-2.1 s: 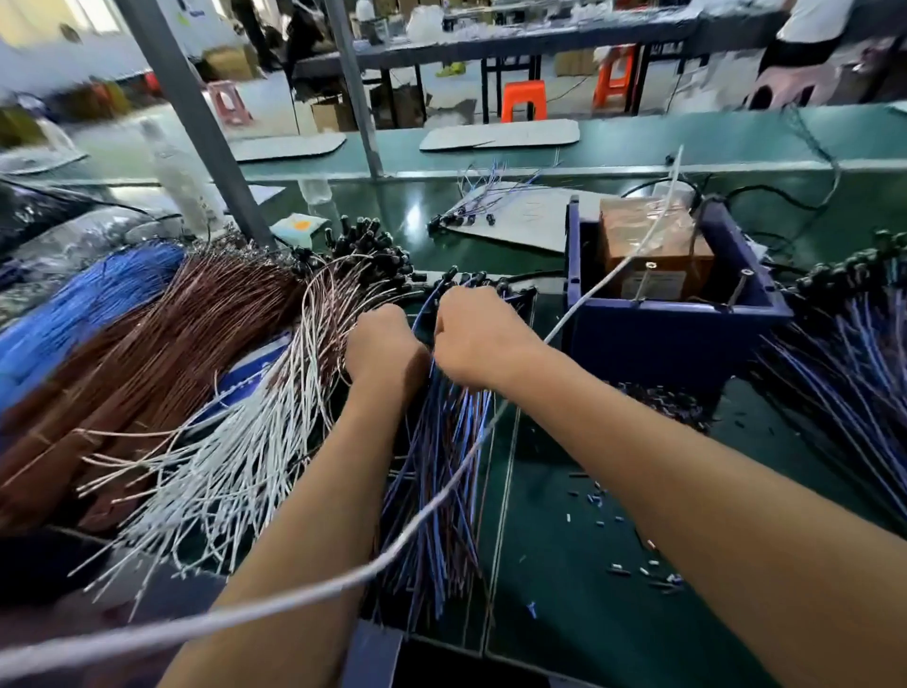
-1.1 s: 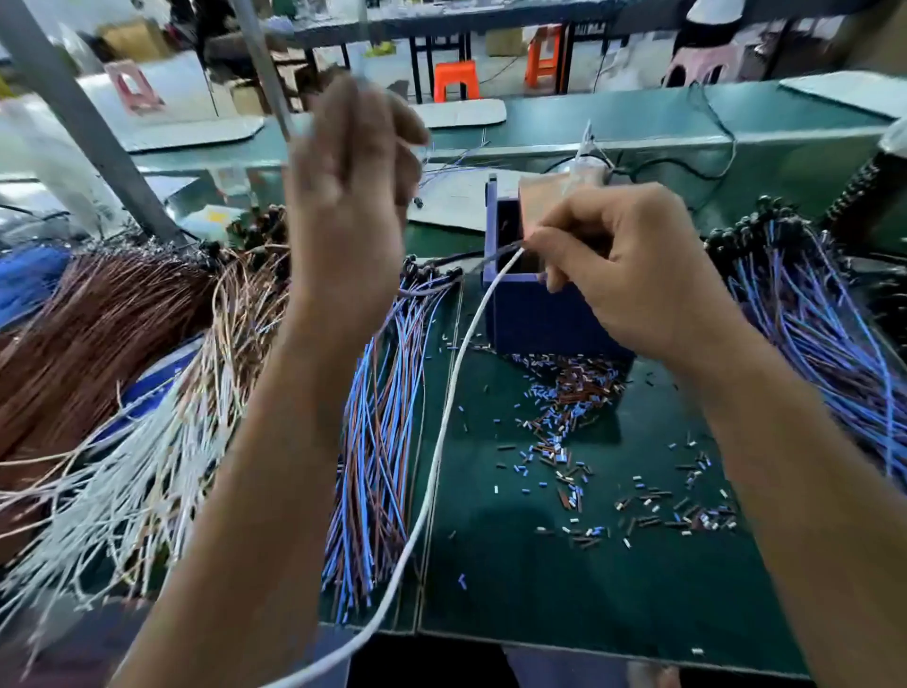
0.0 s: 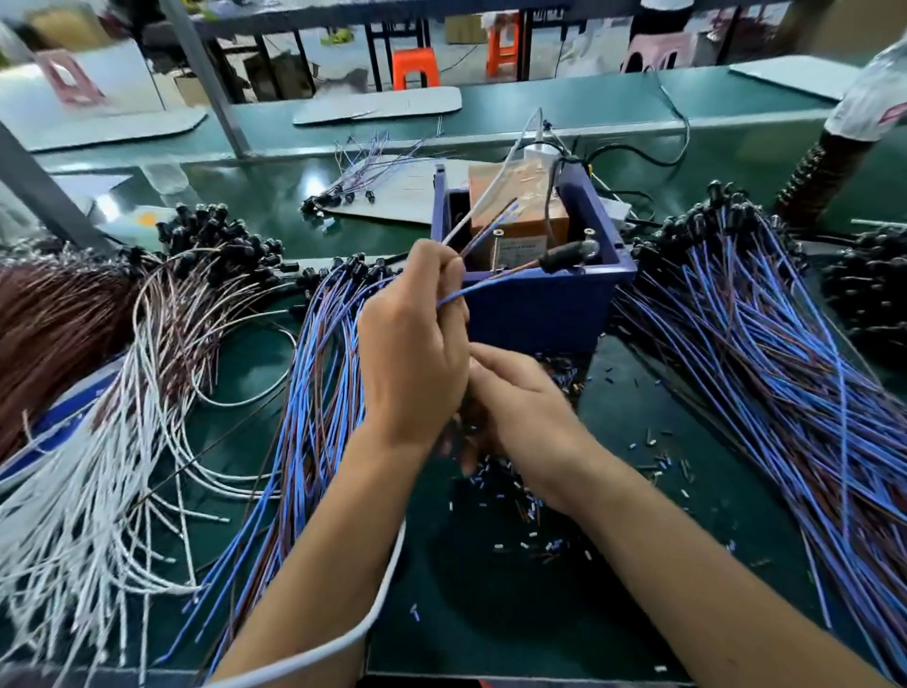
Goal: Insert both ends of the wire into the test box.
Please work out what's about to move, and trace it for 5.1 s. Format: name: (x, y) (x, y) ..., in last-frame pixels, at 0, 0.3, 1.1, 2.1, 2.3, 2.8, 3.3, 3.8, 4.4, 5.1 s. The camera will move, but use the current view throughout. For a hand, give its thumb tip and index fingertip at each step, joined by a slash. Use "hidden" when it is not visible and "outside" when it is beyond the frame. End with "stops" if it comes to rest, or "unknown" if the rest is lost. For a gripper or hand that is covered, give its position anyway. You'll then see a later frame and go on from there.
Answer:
blue and brown wire with black lamp socket: (475, 285) (361, 193) (523, 313) (540, 326) (540, 323) (507, 299) (525, 303) (511, 389) (513, 399) (521, 399)
left hand: (445, 263)/(452, 283) (327, 201)/(349, 212) (524, 331)/(532, 358) (534, 344)/(542, 365) (534, 340)/(542, 358) (524, 317)/(528, 333) (540, 317)/(547, 331) (446, 284)/(457, 286) (462, 286)/(474, 282) (450, 281)/(463, 283)
right hand: (460, 356)/(429, 383) (346, 347)/(338, 344) (569, 342)/(567, 317) (562, 332)/(558, 348) (555, 341)/(560, 350) (627, 300)/(626, 316) (564, 324)/(557, 319) (621, 266)/(607, 265) (609, 266)/(599, 256) (610, 268)/(606, 254)

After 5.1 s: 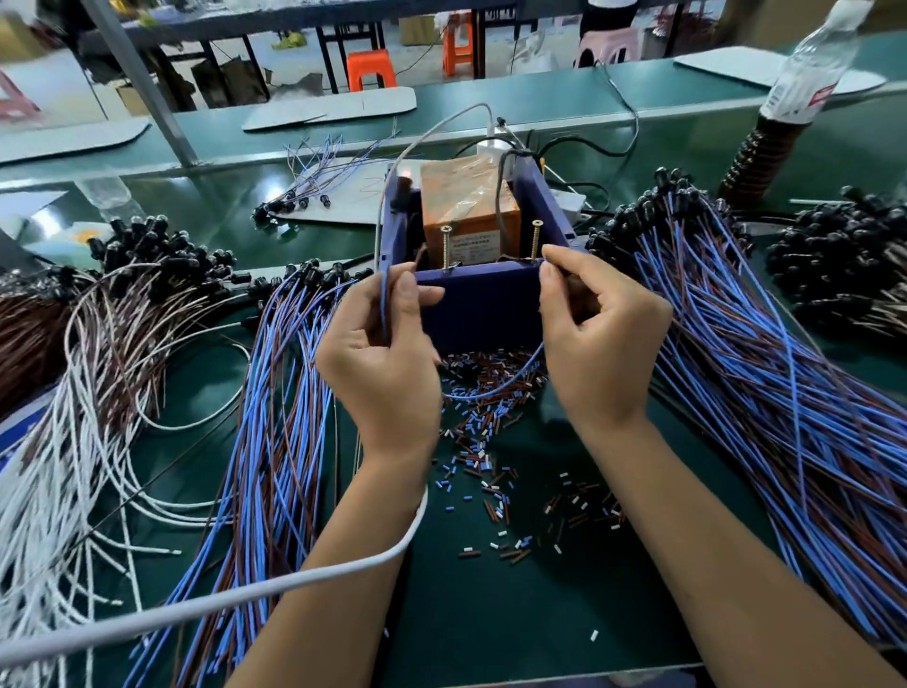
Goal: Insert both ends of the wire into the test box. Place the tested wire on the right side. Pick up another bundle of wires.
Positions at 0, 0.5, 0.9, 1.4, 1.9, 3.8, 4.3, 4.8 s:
blue and brown wire with black lamp socket: (479, 397) (656, 262) (712, 215) (792, 149) (843, 208) hidden hidden hidden
left hand: (397, 282)/(412, 283) (651, 283)/(651, 303) (580, 272)/(586, 305) (780, 116)/(789, 186) (744, 156)/(765, 178) unknown
right hand: (558, 258)/(553, 245) (679, 181)/(631, 204) unknown

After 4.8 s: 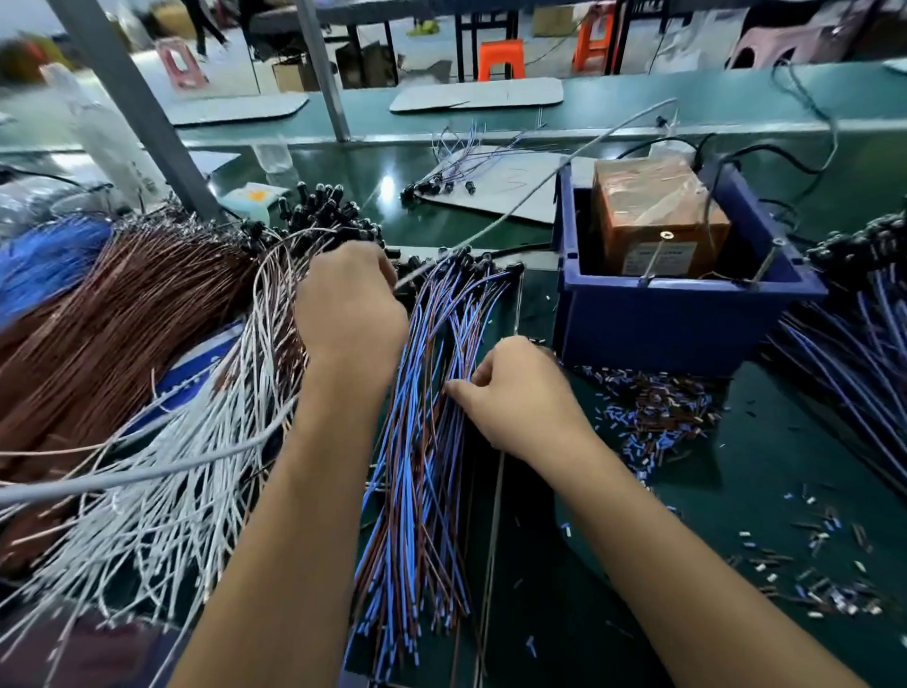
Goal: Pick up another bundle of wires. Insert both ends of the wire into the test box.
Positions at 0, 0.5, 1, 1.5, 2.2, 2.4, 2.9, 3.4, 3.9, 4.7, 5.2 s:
blue and brown wire with black lamp socket: hidden (508, 308) (496, 323) (643, 343) (686, 364) (682, 361) (653, 346) (662, 342) (652, 416) (657, 408) (650, 409)
left hand: (370, 303)/(396, 281) (491, 243)/(484, 314) (463, 175)/(480, 180) (596, 148)/(628, 205) (675, 365)/(679, 362) (660, 366)/(680, 357) (676, 350)/(684, 366) (692, 350)/(700, 366) (607, 289)/(598, 286) (621, 290)/(633, 284) (596, 285)/(603, 285)
right hand: (446, 378)/(491, 407) (497, 324)/(517, 353) (478, 355)/(462, 379) (726, 356)/(740, 395) (713, 346)/(724, 368) (697, 337)/(710, 366) (792, 324)/(781, 358) (718, 346)/(720, 342) (789, 312)/(772, 323) (800, 286)/(776, 275) (825, 293)/(800, 284)

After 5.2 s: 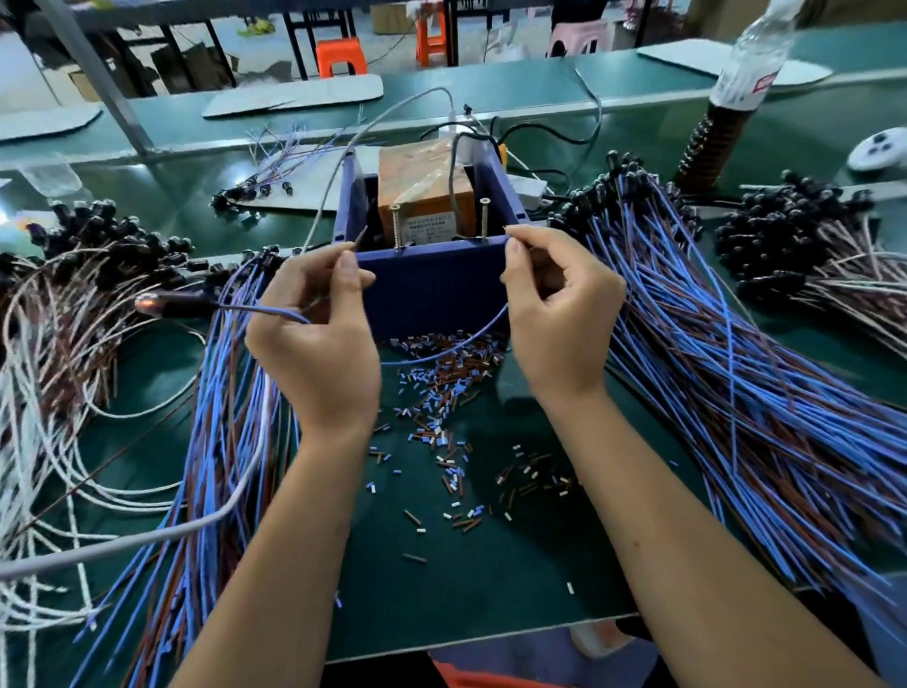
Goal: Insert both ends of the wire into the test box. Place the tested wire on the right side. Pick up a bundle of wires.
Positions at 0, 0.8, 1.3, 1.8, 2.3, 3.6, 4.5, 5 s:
blue and brown wire with black lamp socket: (418, 360) (713, 238) (694, 290) hidden hidden hidden hidden hidden
blue and brown wire with black lamp socket: hidden hidden hidden hidden hidden (260, 368) (286, 327) (229, 292)
left hand: (343, 259)/(353, 258) (633, 173)/(679, 189) (694, 212)/(643, 250) (527, 231)/(505, 307) (251, 264)/(219, 312) (258, 301)/(253, 294) (285, 308)/(282, 315) (128, 120)/(132, 133)
right hand: (522, 236)/(509, 232) (763, 237)/(754, 236) (716, 290)/(715, 285) (539, 358)/(542, 347) (245, 404)/(297, 412) (239, 308)/(229, 352) (267, 334)/(283, 377) (228, 293)/(219, 358)

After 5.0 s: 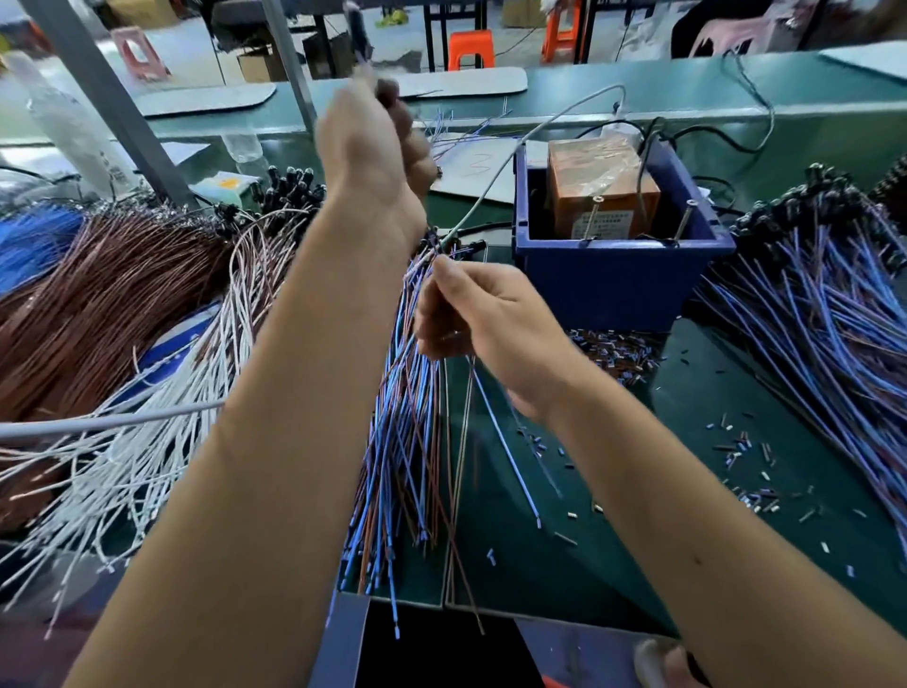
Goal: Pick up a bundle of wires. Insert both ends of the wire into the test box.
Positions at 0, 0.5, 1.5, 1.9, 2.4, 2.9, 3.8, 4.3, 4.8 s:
blue and brown wire with black lamp socket: (437, 262) (607, 306) (594, 331) (586, 324) (579, 314) (543, 302) (598, 320) (607, 354) (606, 359)
left hand: (383, 102)/(395, 113) (612, 176)/(591, 209) (602, 332)/(615, 332) (605, 320)/(601, 337) (604, 313)/(593, 330) (589, 295)/(595, 307) (533, 263)/(543, 264) (550, 274)/(565, 232) (550, 287)/(554, 306)
right hand: (438, 263)/(424, 319) (625, 307)/(627, 330) (643, 305)/(647, 333) (655, 297)/(660, 327) (648, 306)/(650, 319) (672, 293)/(678, 296) (705, 273)/(704, 285) (718, 235)/(699, 235) (713, 240)/(691, 244)

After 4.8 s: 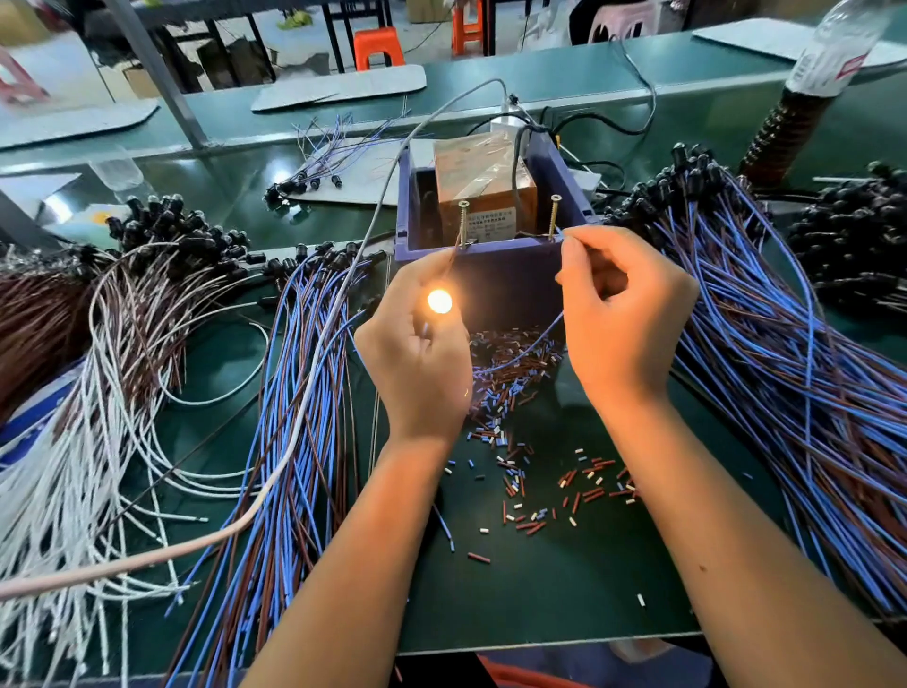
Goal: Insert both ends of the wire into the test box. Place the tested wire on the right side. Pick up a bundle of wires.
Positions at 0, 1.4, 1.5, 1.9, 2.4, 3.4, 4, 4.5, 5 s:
blue and brown wire with black lamp socket: (503, 363) (879, 141) (889, 188) (758, 291) hidden hidden hidden hidden hidden
blue and brown wire with black lamp socket: hidden hidden hidden hidden hidden (306, 303) (435, 296) (492, 316) (488, 328)
left hand: (436, 298)/(448, 314) (747, 56)/(818, 59) (722, 109)/(760, 142) (717, 231)/(703, 240) (383, 393)/(371, 427) (289, 165)/(292, 173) (332, 109)/(358, 132) (489, 297)/(483, 312) (516, 314)/(514, 318)
right hand: (582, 232)/(565, 237) outside outside (786, 334)/(823, 332) (411, 408)/(425, 415) (299, 299)/(308, 332) (501, 285)/(506, 290) (499, 324)/(510, 319) (526, 316)/(529, 322)

